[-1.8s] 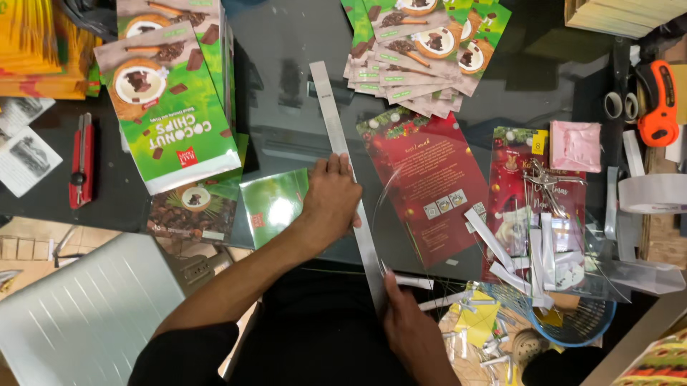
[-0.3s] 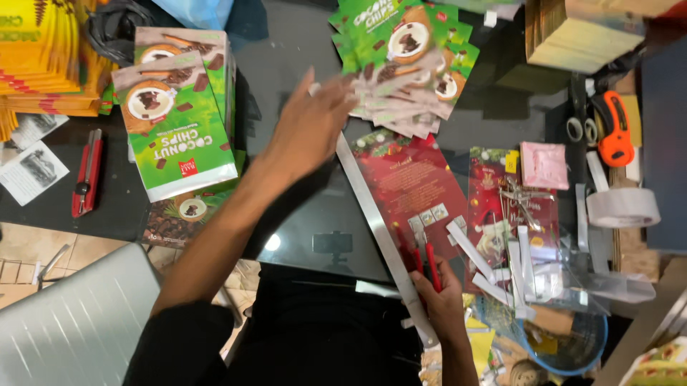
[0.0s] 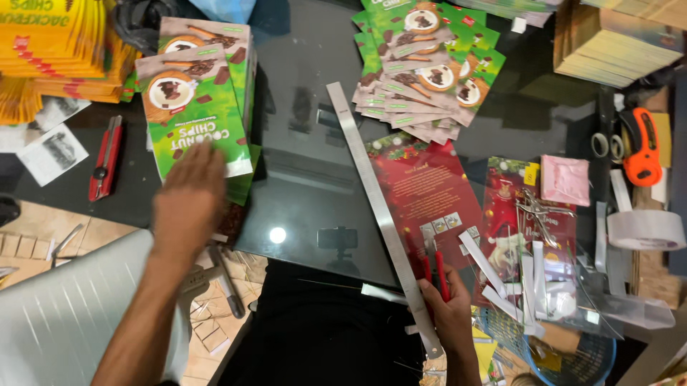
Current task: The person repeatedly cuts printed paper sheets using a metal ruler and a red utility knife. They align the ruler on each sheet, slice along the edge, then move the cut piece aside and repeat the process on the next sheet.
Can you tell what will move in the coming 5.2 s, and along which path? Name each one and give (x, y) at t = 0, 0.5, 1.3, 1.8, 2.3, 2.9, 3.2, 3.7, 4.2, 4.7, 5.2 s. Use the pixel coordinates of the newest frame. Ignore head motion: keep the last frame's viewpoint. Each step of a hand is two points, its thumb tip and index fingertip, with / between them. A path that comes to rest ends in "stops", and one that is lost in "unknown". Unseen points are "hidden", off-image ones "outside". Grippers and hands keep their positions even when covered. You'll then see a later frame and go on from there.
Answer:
metal ruler: (384, 220) (385, 215) (383, 217) (383, 216) (366, 222) (363, 220) stops
red utility knife: (434, 268) (436, 268) (434, 269) (433, 271) (406, 287) (402, 284) (400, 285) (401, 284) (401, 284) (399, 206) (367, 185)
green coconut chips sheet: (194, 114) (288, 208) (242, 186) (191, 63) stops
green coconut chips sheet: hidden hidden (272, 214) (264, 210) (315, 199) stops
left hand: (224, 172)/(220, 154) (351, 230)/(345, 231) (223, 212)/(244, 179) (308, 218)/(309, 195) (354, 203)/(360, 170) (362, 217)/(357, 168) (361, 216)/(356, 168) (361, 216)/(354, 169) (363, 225)/(356, 170) (368, 228)/(355, 174) (358, 212)/(356, 174)
right hand: (422, 281)/(426, 268) (423, 278)/(428, 263) (421, 280)/(426, 265) (419, 282)/(426, 267) (390, 296)/(400, 278) (387, 299)/(399, 276) (386, 302)/(399, 277) (388, 300)/(398, 276) (388, 300)/(398, 277) (396, 225)/(405, 190) (361, 203)/(363, 162)

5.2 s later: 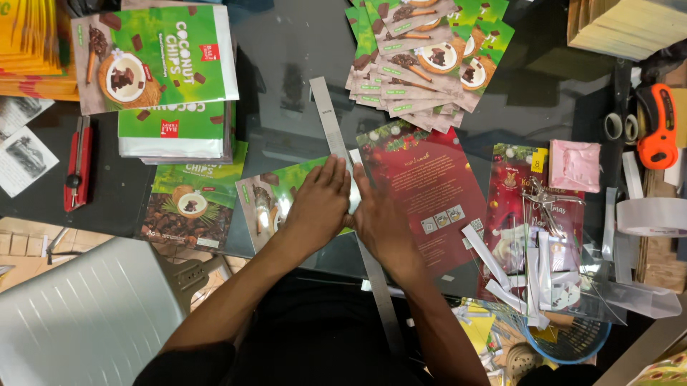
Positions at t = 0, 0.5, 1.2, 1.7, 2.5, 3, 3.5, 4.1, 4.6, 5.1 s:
metal ruler: (357, 218) (361, 222) (352, 231) (352, 225) (353, 222) (352, 217) (356, 221) (358, 225) (350, 228) (349, 223)
red utility knife: (362, 184) (459, 323) (398, 290) (397, 284) (397, 215) (347, 161) (448, 324) (405, 274) (394, 283) (393, 281)
green coconut chips sheet: (302, 200) (298, 206) (307, 206) (310, 203) (306, 202) (306, 202) (309, 197) (289, 225) (291, 218) (291, 214)
left hand: (353, 211)/(350, 172) (382, 293)/(394, 283) (332, 200)/(325, 165) (351, 214)/(342, 153) (355, 225)/(338, 154) (348, 218)/(339, 155) (358, 264)/(396, 229) (333, 228)/(321, 199) (340, 217)/(339, 179) (353, 233)/(339, 172)
right hand: (356, 204)/(357, 159) (442, 333)/(457, 306) (381, 306)/(388, 281) (382, 296)/(392, 277) (390, 230)/(399, 203) (352, 199)/(347, 152) (431, 334)/(444, 315) (386, 290)/(395, 269) (377, 295)/(385, 277) (376, 294)/(386, 275)

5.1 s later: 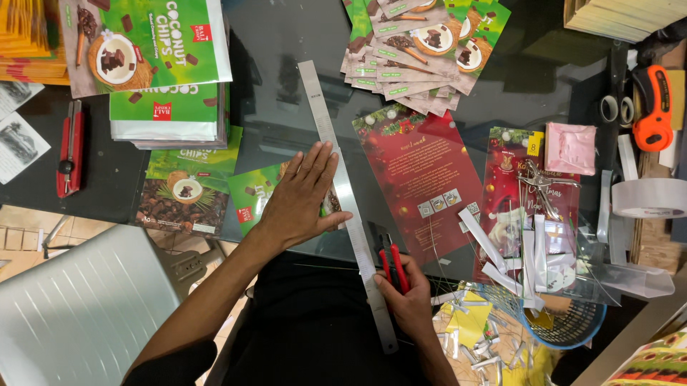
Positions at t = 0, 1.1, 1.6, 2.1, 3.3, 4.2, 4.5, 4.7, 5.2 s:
metal ruler: (348, 207) (350, 206) (352, 207) (364, 217) (353, 215) (353, 212) (351, 203) (353, 203) (358, 213)
red utility knife: (393, 265) (352, 171) (465, 313) (412, 265) (396, 272) (382, 172) (348, 147) (351, 157) (482, 327)
green coconut chips sheet: (290, 196) (291, 197) (291, 203) (286, 247) (307, 189) stops
left hand: (352, 217)/(338, 154) (349, 216)/(340, 157) (349, 223)/(376, 192) (312, 253)/(317, 181) (340, 190)/(339, 144) (357, 213)/(338, 145) (356, 212)/(339, 144) (350, 198)/(342, 144) (380, 234)/(383, 216)
right hand: (376, 278)/(385, 260) (349, 204)/(349, 161) (449, 320)/(458, 301) (394, 280)/(403, 260) (379, 281)/(391, 261) (383, 192)/(387, 153) (353, 167)/(346, 130) (361, 188)/(352, 144) (466, 334)/(472, 316)

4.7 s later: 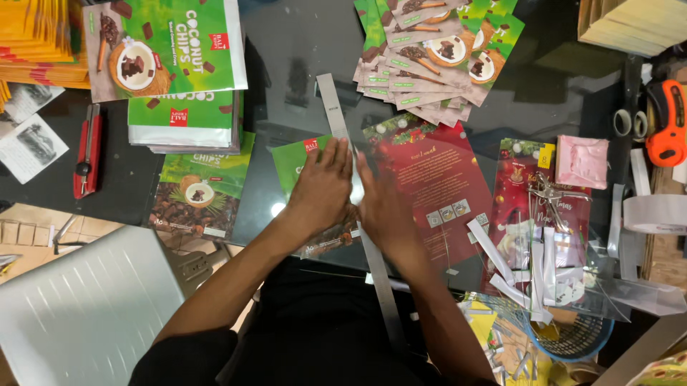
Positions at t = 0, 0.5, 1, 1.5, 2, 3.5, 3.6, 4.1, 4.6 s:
metal ruler: (361, 211) (365, 221) (365, 221) (365, 224) (388, 201) (374, 226) (388, 221) (390, 217) (375, 219)
red utility knife: (360, 166) (488, 338) (549, 338) (407, 294) (447, 259) (436, 281) (454, 276) (452, 272) (427, 281)
green coconut chips sheet: (165, 47) (165, 47) (165, 47) (165, 47) (165, 47) (301, 204) (306, 233) (279, 175) (309, 213)
green coconut chips sheet: (316, 196) (318, 196) (318, 196) (316, 198) hidden (413, 62) stops
left hand: (358, 206)/(351, 152) (387, 242)/(390, 224) (469, 347)/(497, 322) (349, 207)/(341, 174) (336, 290)/(364, 291) (349, 256)/(350, 179) (325, 291)/(357, 226) (265, 219)/(266, 192) (352, 223)/(350, 183)
right hand: (369, 197)/(361, 154) (471, 345)/(477, 326) (556, 342)/(537, 342) (399, 310)/(395, 286) (432, 266)/(428, 256) (411, 302)/(421, 288) (428, 298)/(438, 283) (428, 291)/(437, 279) (404, 301)/(415, 273)

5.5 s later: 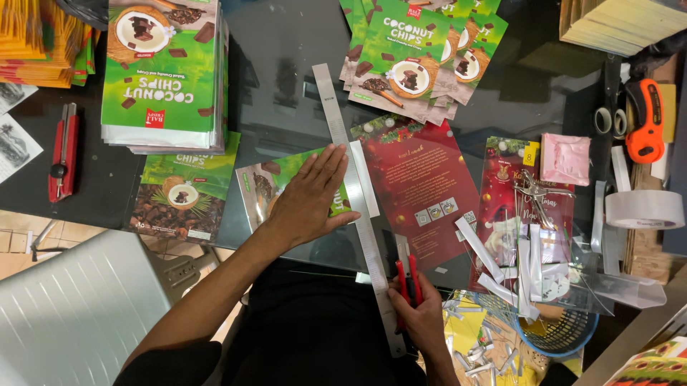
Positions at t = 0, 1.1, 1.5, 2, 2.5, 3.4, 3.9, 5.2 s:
metal ruler: (360, 211) (360, 206) (363, 213) (354, 219) (357, 221) (357, 218) (357, 213) (344, 219)
red utility knife: (408, 277) (375, 213) (455, 311) (391, 271) (394, 278) (395, 277) (360, 141) (368, 127)
green coconut chips sheet: (306, 196) (307, 195) (301, 198) (277, 206) (317, 188) stops
white offcut strip: hidden hidden (413, 237) (432, 262) stops
left hand: (359, 217)/(348, 156) (362, 213)/(350, 164) (351, 276)/(386, 271) (312, 204)/(303, 168) (342, 186)/(346, 143) (360, 220)/(345, 138) (361, 224)/(341, 139) (345, 223)/(325, 146)
right hand: (390, 290)/(395, 276) (378, 237)/(372, 198) (440, 324)/(451, 305) (376, 284)/(383, 268) (380, 289)/(388, 278) (383, 290)/(388, 278) (358, 164)/(356, 120) (351, 158)/(370, 120)

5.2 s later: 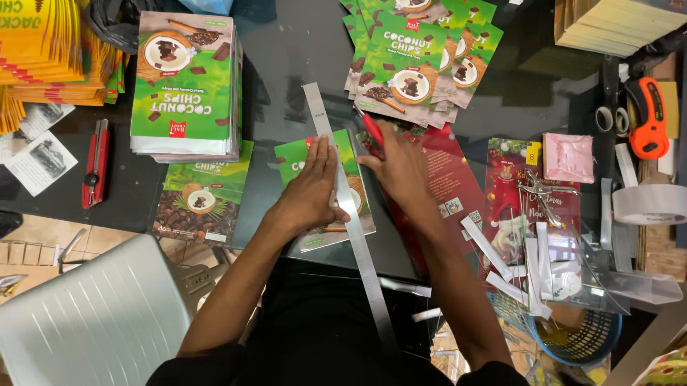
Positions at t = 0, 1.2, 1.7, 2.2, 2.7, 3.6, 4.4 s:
red utility knife: (371, 131) (401, 276) (399, 279) (398, 273) (399, 273) (366, 204) (400, 281)
green coconut chips sheet: (324, 191) (301, 193) (298, 205) (297, 204) (297, 203) (300, 200) (300, 212)
left hand: (352, 222)/(332, 150) (314, 223)/(321, 201) (344, 206)/(342, 168) (357, 218)/(339, 156) (360, 230)/(340, 156) (355, 213)/(347, 157) (343, 195)/(332, 199)
right hand: (357, 161)/(373, 125) (383, 290)/(392, 278) (382, 287)/(392, 273) (382, 283)/(391, 269) (388, 286)/(393, 268) (372, 235)/(365, 194) (393, 297)/(394, 278)

